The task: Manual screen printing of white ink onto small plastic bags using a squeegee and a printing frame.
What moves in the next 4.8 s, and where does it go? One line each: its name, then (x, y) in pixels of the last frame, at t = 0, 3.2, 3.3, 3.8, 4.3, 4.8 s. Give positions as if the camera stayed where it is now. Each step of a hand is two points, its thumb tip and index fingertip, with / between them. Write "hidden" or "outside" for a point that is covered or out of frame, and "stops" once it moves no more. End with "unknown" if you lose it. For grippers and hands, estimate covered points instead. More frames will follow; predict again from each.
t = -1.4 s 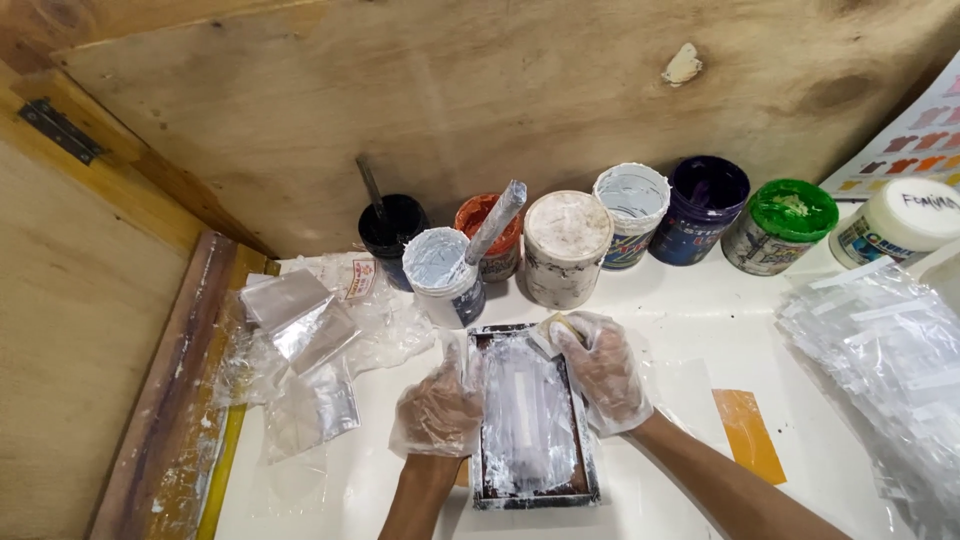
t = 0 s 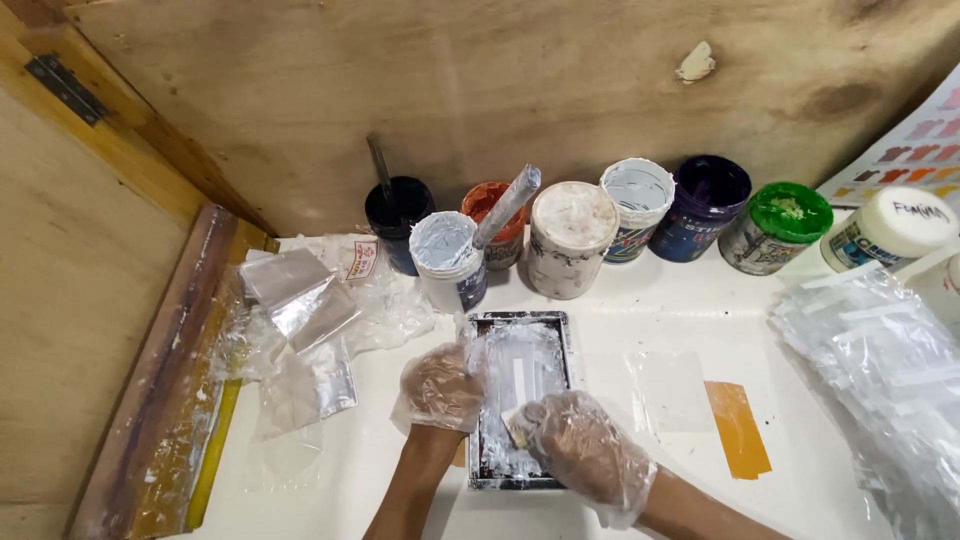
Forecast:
small screen printing frame: (521, 399) (423, 394) (402, 389) (491, 412) (591, 400) (589, 399)
small yellow squeegee: (521, 428) (609, 323) (621, 319) (660, 304) (634, 312) (612, 320)
left hand: (431, 357)/(448, 355) (379, 351)/(374, 387) (366, 350)/(330, 380) (442, 360)/(425, 372) (529, 354)/(509, 346) (542, 359)/(519, 338)
right hand: (557, 422)/(517, 418) (620, 319)/(616, 324) (631, 318)/(626, 322) (680, 297)/(666, 314) (623, 306)/(617, 307) (614, 321)/(606, 317)

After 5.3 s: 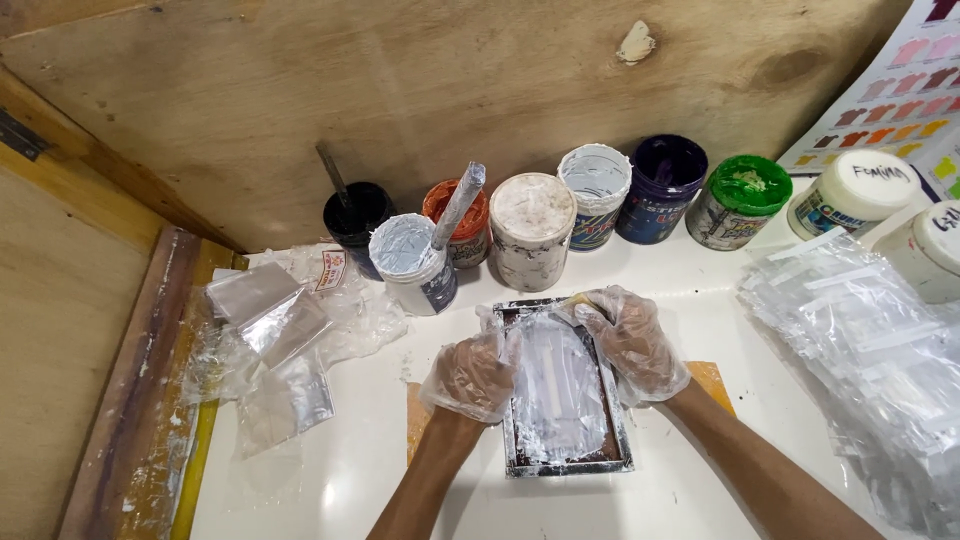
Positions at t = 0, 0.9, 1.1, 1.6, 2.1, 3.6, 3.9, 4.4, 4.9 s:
small yellow squeegee: (571, 310) (609, 286) (575, 304) (546, 360) (532, 342) (559, 437) (581, 379) (546, 360) (585, 377)
left hand: (514, 364)/(495, 338) (491, 370)/(477, 356) (503, 363)/(488, 351) (511, 355)/(494, 347) (459, 351)/(473, 343) (501, 350)/(485, 317) (488, 356)/(478, 331) (473, 360)/(471, 347) (483, 363)/(489, 360)
right hand: (576, 309)/(572, 299) (609, 288)/(605, 290) (570, 309)/(563, 314) (559, 360)/(561, 335) (572, 331)/(560, 339) (572, 429)/(569, 434) (576, 388)/(569, 385) (564, 349)/(565, 348) (628, 434)/(602, 375)

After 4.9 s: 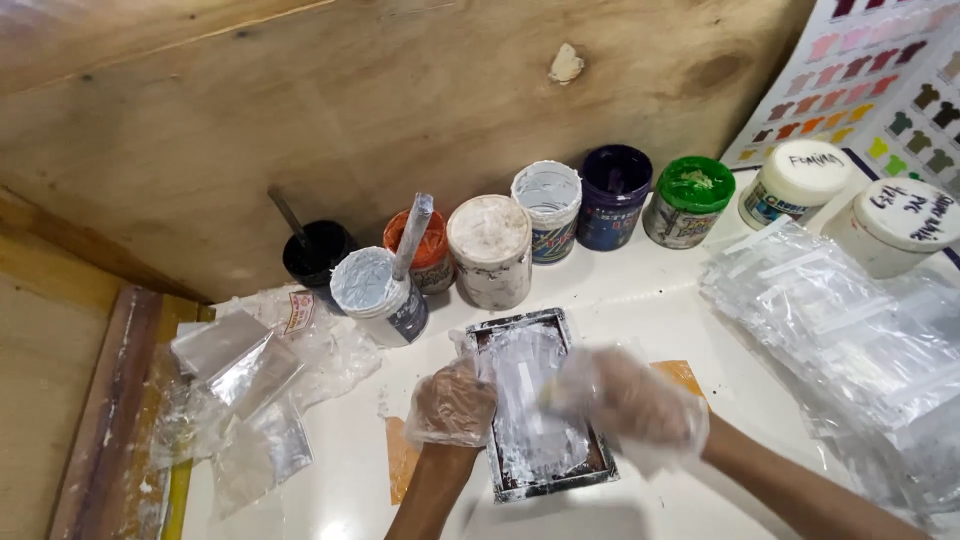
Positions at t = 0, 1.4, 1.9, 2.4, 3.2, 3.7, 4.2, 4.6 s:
small screen printing frame: (537, 403) (433, 434) (599, 392) (605, 394) (611, 395) (599, 396) (602, 394) (593, 395)
small yellow squeegee: (549, 396) (613, 281) (634, 266) (606, 277) (601, 282) (591, 290) (574, 330) (576, 377)
left hand: (464, 387)/(470, 383) (371, 349)/(373, 375) (514, 364)/(515, 386) (491, 348)/(513, 326) (515, 365)/(499, 348) (543, 352)/(527, 365) (549, 350)/(517, 342) (543, 355)/(510, 319)
right hand: (597, 449)/(565, 391) (632, 269)/(609, 281) (646, 250)/(633, 257) (608, 269)/(599, 278) (599, 279)/(595, 277) (588, 290)/(586, 284) (595, 344)/(589, 332) (620, 388)/(601, 380)

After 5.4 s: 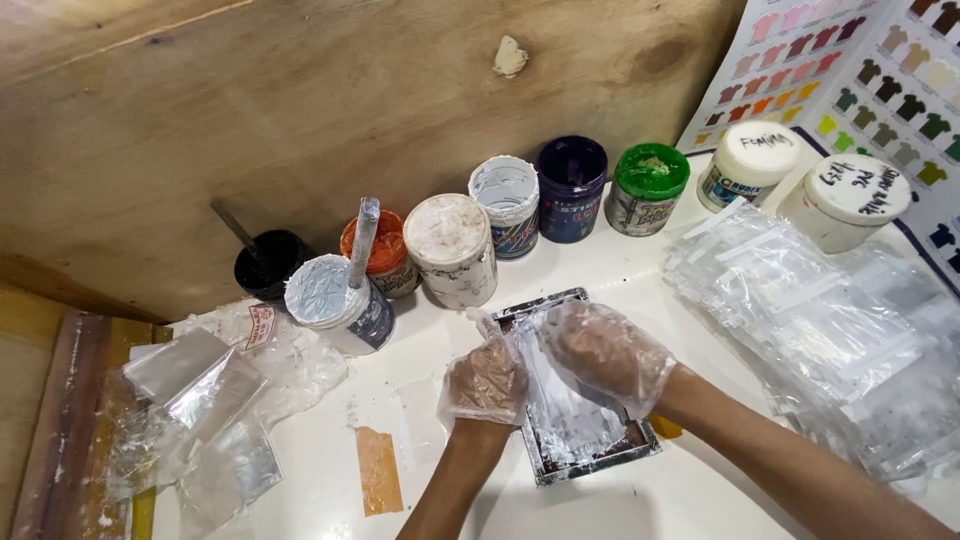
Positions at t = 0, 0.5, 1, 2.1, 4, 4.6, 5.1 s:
small screen printing frame: (570, 386) (565, 384) (569, 384) (575, 379) (562, 515) (563, 497) (563, 497)
small yellow squeegee: (546, 326) (574, 412) (567, 377) (468, 532) stops
strip of clear plastic bags: (493, 405) (493, 405) (493, 405) (493, 405) (493, 405) (499, 407) (512, 397)
left hand: (511, 365)/(482, 328) (509, 369)/(484, 347) (512, 365)/(492, 357) (486, 407)/(485, 341) (426, 386)/(415, 346) (393, 387)/(390, 341) (351, 364)/(381, 319)
right hand: (555, 346)/(554, 355) (613, 415)/(594, 405) (581, 363)/(578, 355) (583, 343)/(614, 349) (504, 502)/(520, 489) (472, 374)/(483, 364) (469, 383)/(476, 382)

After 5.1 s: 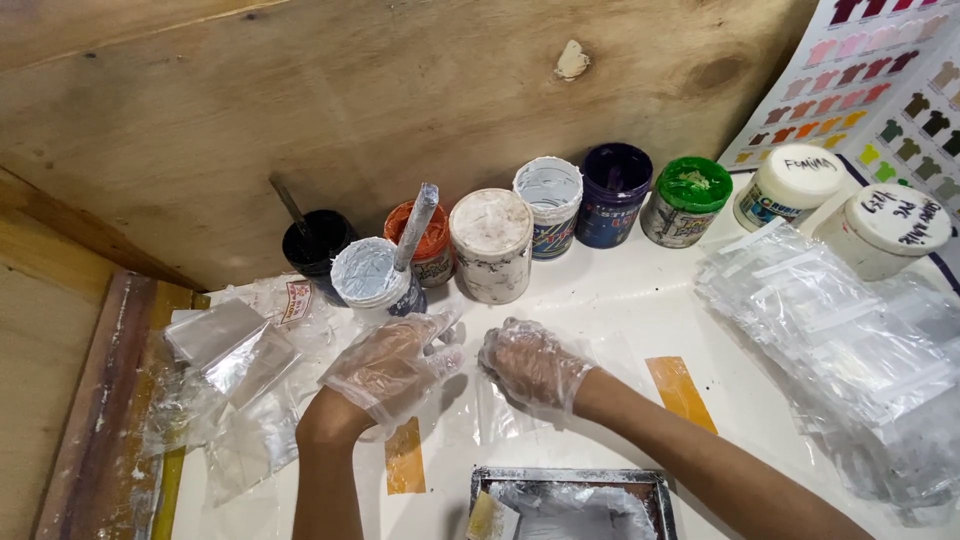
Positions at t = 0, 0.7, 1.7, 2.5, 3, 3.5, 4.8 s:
strip of clear plastic bags: (540, 393) (578, 280) (581, 299) (764, 265) (894, 329) (873, 362) (855, 382)
left hand: (401, 342)/(427, 303) (557, 320)/(495, 245) (546, 396)/(571, 371) (753, 379)/(748, 383) (917, 417)/outside outside (807, 192)/(792, 192)
right hand: (491, 378)/(498, 378) (605, 213)/(596, 221) (632, 200)/(617, 193) (780, 138)/(779, 116) (816, 223)/(806, 202) (807, 243)/(810, 218) (806, 222)/(825, 244)

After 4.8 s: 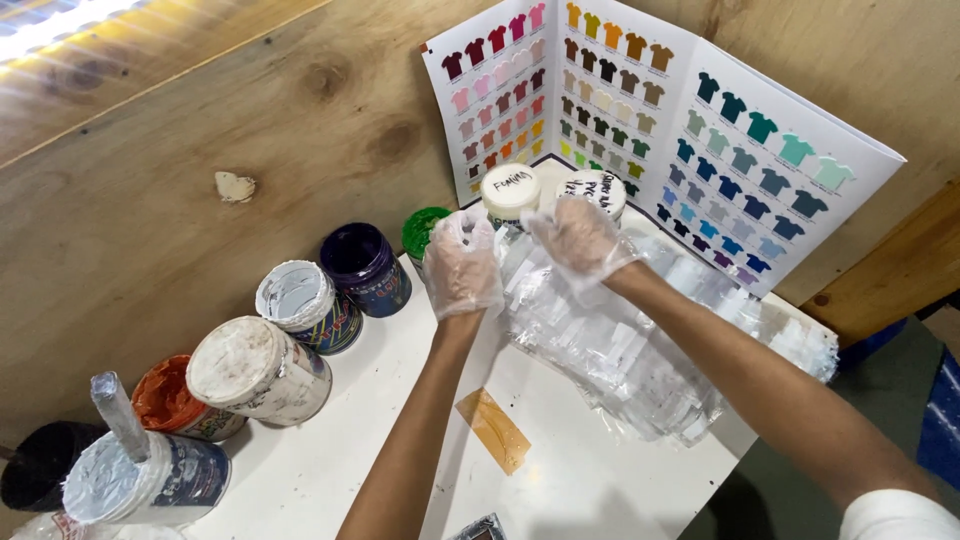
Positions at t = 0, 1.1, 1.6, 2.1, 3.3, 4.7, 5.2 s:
strip of clear plastic bags: hidden hidden hidden outside outside (244, 507) (324, 460)
left hand: (483, 221)/(479, 221) (276, 500)/(297, 511) outside outside outside (215, 525)/(227, 522) (286, 519)/(228, 488)
right hand: (517, 232)/(542, 241) (229, 400)/(273, 438) outside outside outside (264, 460)/(290, 449) (345, 415)/(355, 420)

